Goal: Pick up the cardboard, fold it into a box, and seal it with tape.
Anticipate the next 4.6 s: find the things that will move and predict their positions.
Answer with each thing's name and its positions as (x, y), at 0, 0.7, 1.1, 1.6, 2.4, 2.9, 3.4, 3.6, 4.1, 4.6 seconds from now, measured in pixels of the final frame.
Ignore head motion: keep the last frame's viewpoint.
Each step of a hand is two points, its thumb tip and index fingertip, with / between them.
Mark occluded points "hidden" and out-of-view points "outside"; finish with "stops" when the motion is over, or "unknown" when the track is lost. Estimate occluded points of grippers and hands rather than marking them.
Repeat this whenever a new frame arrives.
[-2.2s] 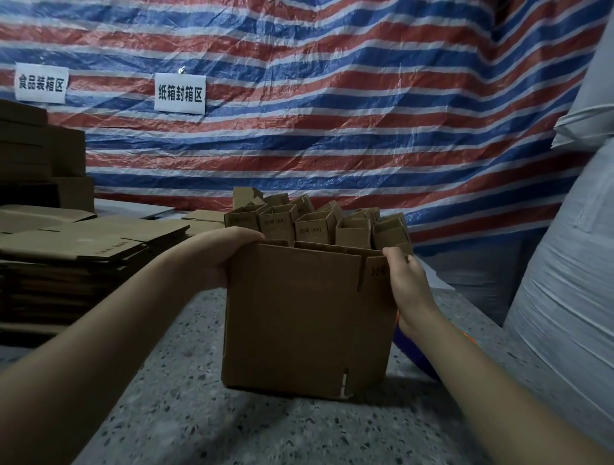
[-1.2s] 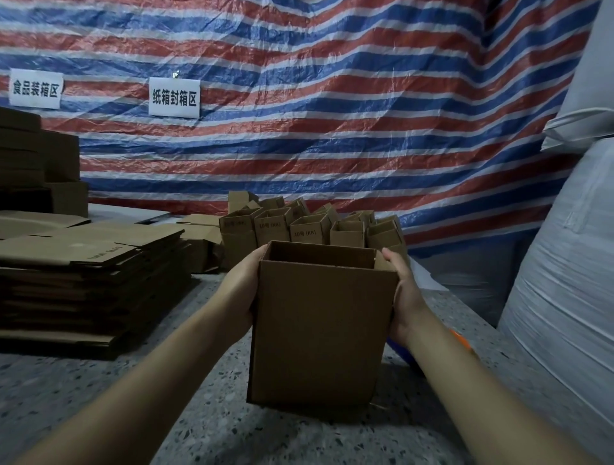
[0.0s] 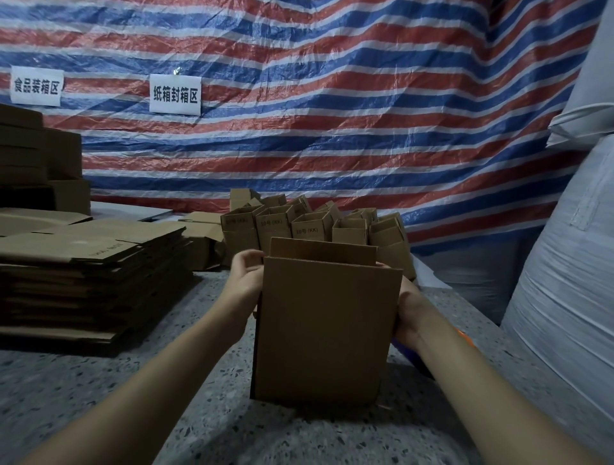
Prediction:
small brown cardboard box: (324, 326) (325, 326) (323, 331) (323, 331) (322, 340) (325, 345) (325, 342) stops
blue and orange tape dispenser: (430, 352) (430, 352) (430, 352) (430, 352) (430, 352) (436, 348) (434, 320) (439, 243) (374, 222) (351, 213)
left hand: (280, 269)/(266, 253) (286, 254)/(289, 270) (287, 268)/(268, 252) (288, 272)/(285, 247) (360, 287)/(351, 263) (362, 294)/(356, 267) (361, 295)/(355, 266) (361, 294)/(355, 265) (382, 286)/(328, 216) (309, 227)/(324, 249)
right hand: (368, 275)/(357, 280) (367, 276)/(358, 281) (384, 258)/(354, 267) (369, 270)/(363, 258) (362, 274)/(359, 277) (396, 321)/(428, 332) (406, 319)/(421, 325) (426, 229)/(417, 246) (384, 189)/(352, 214) (372, 197)/(363, 219)

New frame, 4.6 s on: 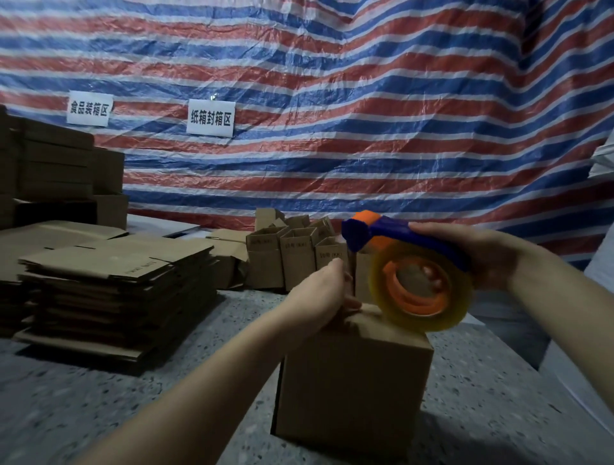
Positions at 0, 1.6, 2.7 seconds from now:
blue and orange tape dispenser: (411, 270) (399, 276) (382, 281)
left hand: (339, 257)/(353, 281) (288, 269)/(296, 274) (293, 296)/(291, 326)
right hand: (408, 231)/(396, 252) (378, 252)/(384, 264) (358, 260)/(374, 271)

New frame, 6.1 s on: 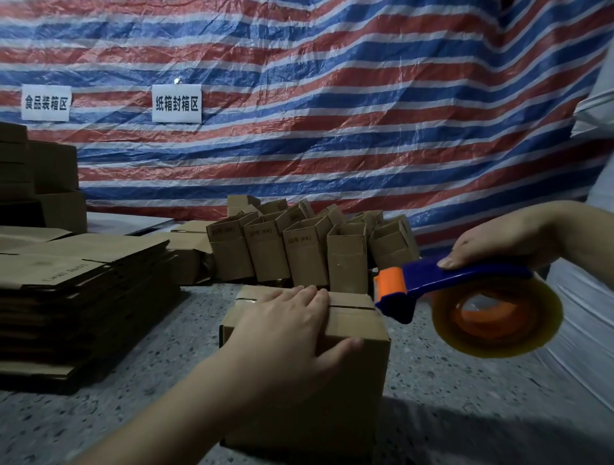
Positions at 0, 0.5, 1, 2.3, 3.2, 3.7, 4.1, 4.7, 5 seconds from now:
blue and orange tape dispenser: hidden (479, 315) (513, 314) (448, 362) (449, 373) stops

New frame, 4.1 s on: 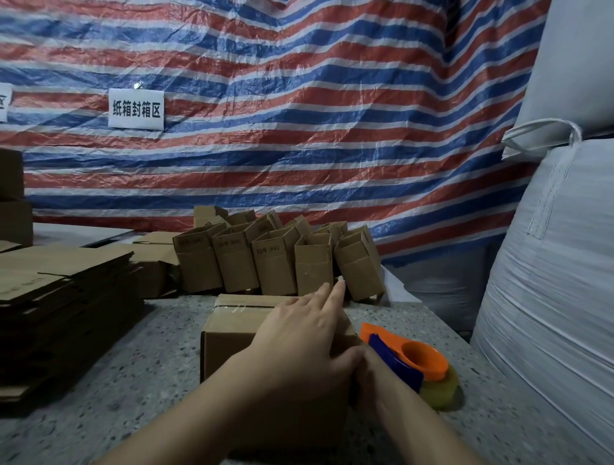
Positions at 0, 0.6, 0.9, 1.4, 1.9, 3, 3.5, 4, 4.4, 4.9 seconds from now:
small brown cardboard box: (275, 372) (279, 374) (275, 366) (273, 296) (275, 336) (287, 332) (292, 326) (338, 260) (347, 274) (353, 277)
left hand: (366, 346)/(348, 270) (219, 270)/(198, 311) (217, 287)/(217, 357) (221, 262)/(232, 279) (210, 311)/(231, 319) (225, 325)/(241, 331) (239, 315)/(261, 322) (311, 271)/(298, 255) (343, 278)/(325, 265) (350, 282)/(337, 269)

